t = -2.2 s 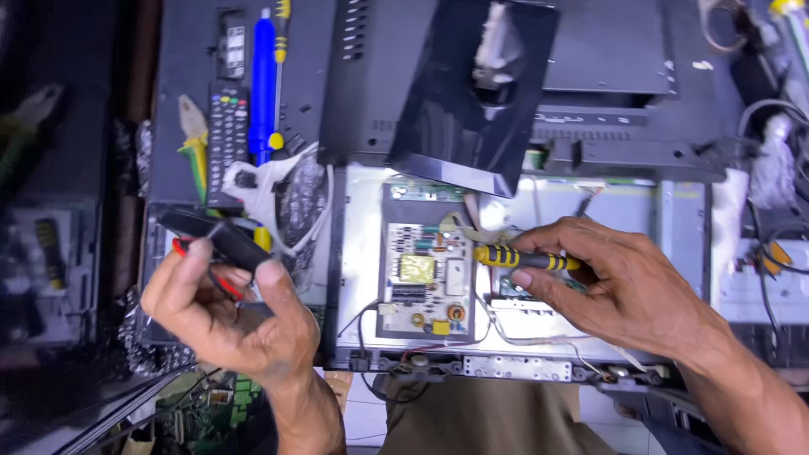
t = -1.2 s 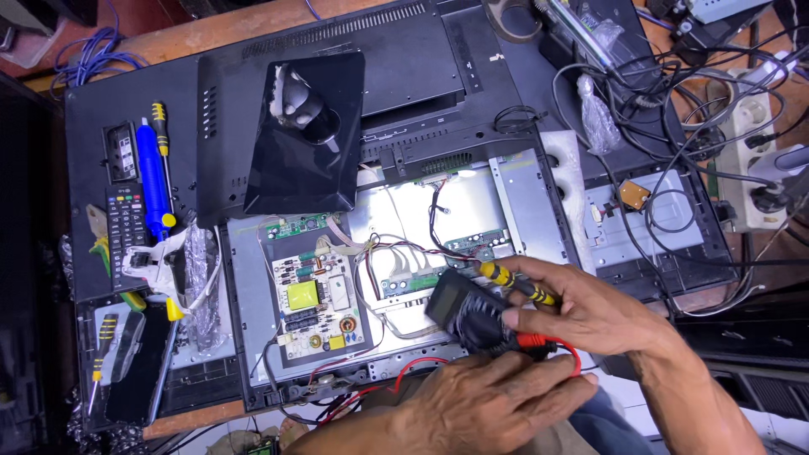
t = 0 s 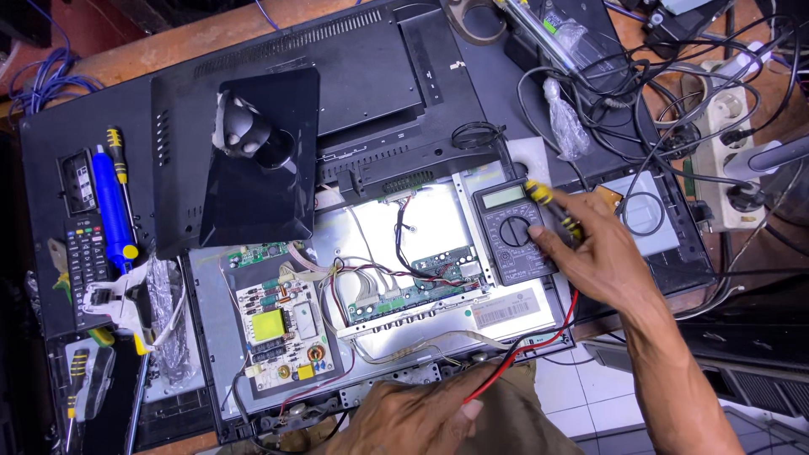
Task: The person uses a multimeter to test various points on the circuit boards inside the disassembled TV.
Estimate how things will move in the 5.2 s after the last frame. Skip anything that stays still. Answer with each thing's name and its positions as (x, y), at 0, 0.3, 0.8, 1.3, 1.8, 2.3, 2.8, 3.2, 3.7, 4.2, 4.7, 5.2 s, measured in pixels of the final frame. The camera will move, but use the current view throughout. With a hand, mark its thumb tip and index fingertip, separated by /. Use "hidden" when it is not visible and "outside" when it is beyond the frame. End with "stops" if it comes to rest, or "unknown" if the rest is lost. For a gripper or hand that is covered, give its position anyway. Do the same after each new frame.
long screwdriver with yellow and black handle: (571, 227) (550, 342) (547, 240) (546, 244) (534, 335) (584, 282) (514, 317) (525, 320) (501, 364) (590, 308) (416, 423) (548, 230)
red test probe with lead: (487, 382) (475, 374) (498, 365) (497, 361) (472, 356) (448, 352) (427, 377) (484, 340) (472, 391) (544, 254) (376, 359) (335, 377)
black test probe with lead: (478, 372) (481, 369) (485, 365) (488, 362) (470, 363) (445, 364) (412, 366) (426, 361) (439, 355) (232, 399) (343, 389) (338, 338)
left hand: (466, 408)/(497, 358) (469, 386)/(483, 354) (476, 389)/(490, 364) (479, 382)/(492, 363) (472, 370)/(470, 359) (449, 372)/(433, 378) (426, 435)/(448, 403) (418, 414)/(403, 395) (418, 336)/(424, 314) (247, 387)/(255, 375) (362, 357)/(368, 350) (352, 351)/(361, 331)
right hand: (538, 238)/(540, 197) (505, 387)/(488, 350) (514, 255)/(529, 235) (523, 250)/(517, 230) (494, 384)/(472, 330) (560, 312)/(574, 322) (475, 360)/(447, 305) (477, 339)/(463, 327) (443, 398)/(423, 334) (537, 291)/(549, 271) (426, 412)/(361, 397) (544, 255)/(557, 202)

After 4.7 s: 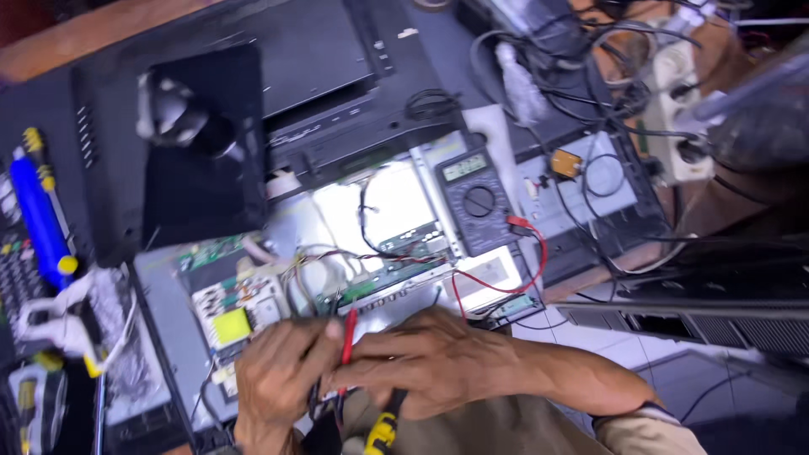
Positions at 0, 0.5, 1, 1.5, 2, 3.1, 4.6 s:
long screwdriver with yellow and black handle: (396, 402) (506, 190) (505, 150) (483, 144) (481, 137) (480, 125) (540, 70)
red test probe with lead: (348, 344) (306, 367) (317, 347) (317, 345) (317, 348) (328, 344) (327, 345)
black test probe with lead: (316, 379) (306, 328) (314, 311) (312, 314) (313, 315) (317, 320) (320, 322)
left hand: (333, 344)/(338, 336) (322, 339)/(329, 317) (333, 323)/(338, 296) (330, 322)/(338, 298) (330, 323)/(337, 299) (340, 322)/(339, 299) (339, 328)/(342, 301)
right hand: (406, 390)/(335, 384) (507, 217)/(515, 161) (528, 192)/(510, 165) (507, 184)/(491, 167) (520, 199)/(501, 183) (502, 164)/(474, 147) (525, 88)/(530, 97)

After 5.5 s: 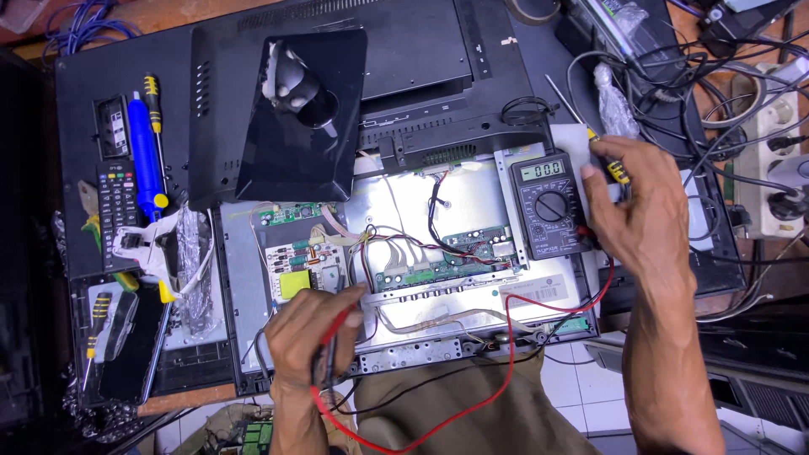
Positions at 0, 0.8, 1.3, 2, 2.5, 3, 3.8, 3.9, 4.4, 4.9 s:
red test probe with lead: (334, 327) (278, 426) (306, 449) outside (317, 396) (325, 396) (408, 415) (395, 415) (293, 388) (429, 398)
black test probe with lead: (331, 354) (278, 443) (313, 400) outside (314, 417) (327, 379) (428, 346) (420, 346) (293, 311) (453, 342)
black TV power cord with plug: (263, 367) (263, 367) (263, 367) (263, 367) (370, 395) (381, 367) (422, 362) (441, 371) (418, 317) (482, 366)
left hand: (350, 308)/(362, 298) (299, 386)/(307, 372) (326, 415)/(342, 399) outside (355, 387)/(366, 388) (370, 384)/(353, 393) (451, 412)/(443, 373) (446, 396)/(424, 383) (318, 329)/(331, 283) (476, 375)/(488, 347)
right hand: (591, 176)/(594, 153) (359, 374)/(349, 348) outside outside/(408, 437) (404, 430)/(399, 412) (422, 404)/(428, 378) (467, 393)/(492, 404) (457, 399)/(485, 396) (537, 375)/(511, 339) (478, 399)/(476, 385)

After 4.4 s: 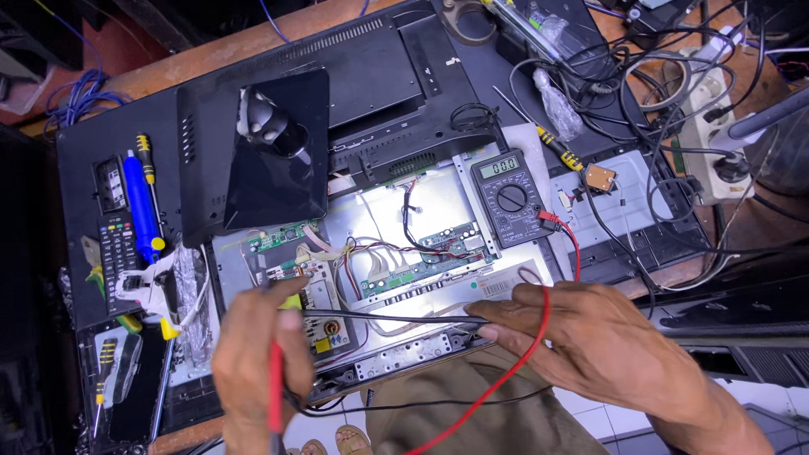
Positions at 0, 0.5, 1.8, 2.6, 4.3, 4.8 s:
red test probe with lead: (276, 385) (409, 386) (198, 440) (246, 413) (383, 375) outside
black test probe with lead: (269, 316) (425, 331) (259, 340) (253, 305) (451, 329) (343, 358)
black TV power cord with plug: (398, 318) (465, 357) (355, 387) (459, 277) (631, 156) (302, 258)
left hand: (291, 327)/(304, 290) (448, 357)/(460, 332) (206, 401)/(274, 387) (278, 360)/(296, 324) (445, 348)/(499, 347) outside/(31, 267)
right hand: (498, 345)/(476, 319) (453, 379)/(453, 369) (450, 411)/(408, 358) (589, 336)/(556, 254) unknown

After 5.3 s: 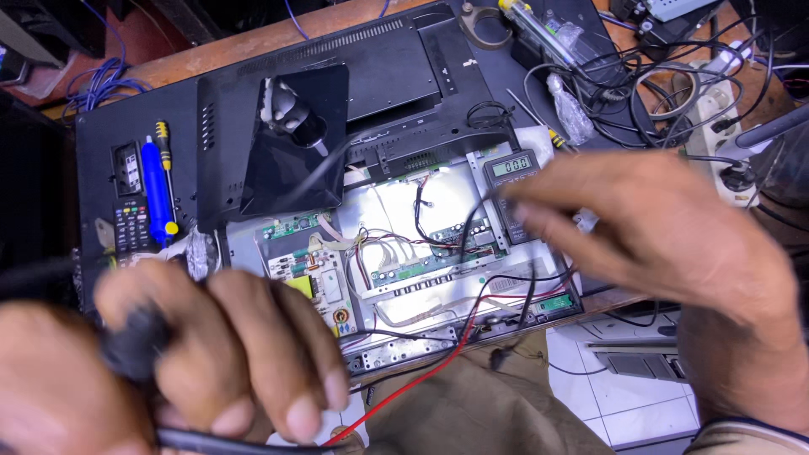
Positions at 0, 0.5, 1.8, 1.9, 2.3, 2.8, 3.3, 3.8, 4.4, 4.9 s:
red test probe with lead: hidden hidden (500, 363) (500, 364) (488, 333) (622, 376) (645, 323) (660, 291) (646, 275) hidden
black test probe with lead: (137, 344) (203, 329) (528, 305) (523, 306) (500, 264) (656, 315) (665, 263) (679, 240) (665, 228) (680, 248)
black TV power cord with plug: (474, 221) (598, 232) (532, 353) (533, 352) (514, 258) (672, 303) (734, 248) (714, 243) (739, 208) (748, 210)
dark round power plug: (736, 178) (736, 178) (736, 178) (736, 178) (736, 178) (736, 178) (736, 178) (700, 186) stops
left hand: (154, 383)/(196, 429) (263, 363)/(245, 382) (578, 400)/(521, 347) (584, 412)/(526, 351) (530, 302)/(515, 300) (669, 345)/(644, 339) (688, 300)/(664, 280) (700, 274)/(680, 253) (680, 258)/(671, 245) (680, 268)/(661, 259)
right hand: (532, 227)/(511, 208) (736, 52)/(756, 60) (539, 261)/(524, 223) (545, 255)/(530, 222) (566, 247)/(567, 225) (685, 301)/(681, 328) (726, 214)/(743, 186) (714, 204)/(692, 192) (761, 185)/(776, 170) (763, 189)/(779, 172)

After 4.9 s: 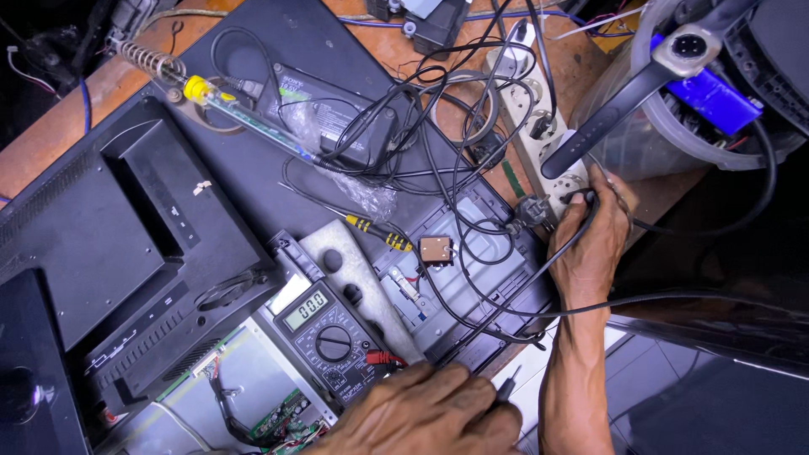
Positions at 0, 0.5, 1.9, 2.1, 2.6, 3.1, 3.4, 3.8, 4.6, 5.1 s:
red test probe with lead: hidden hidden (526, 403) (522, 400) outside outside outside outside outside (518, 409)
black test probe with lead: (501, 397) (424, 418) (550, 329) (548, 321) (476, 412) outside outside outside outside outside
black TV power cord with plug: (579, 227) (573, 226) (569, 222) (567, 218) (454, 324) stops
left hand: (504, 440)/(483, 426) (422, 427)/(435, 438) (543, 362)/(538, 354) (551, 364)/(539, 353) outside/(469, 438) outside outside outside outside outside
right hand: (584, 205)/(593, 177) (580, 203)/(593, 180) (568, 202)/(573, 176) (568, 200)/(575, 173) (554, 245)/(558, 194) outside outside outside outside (515, 446)/(509, 402)

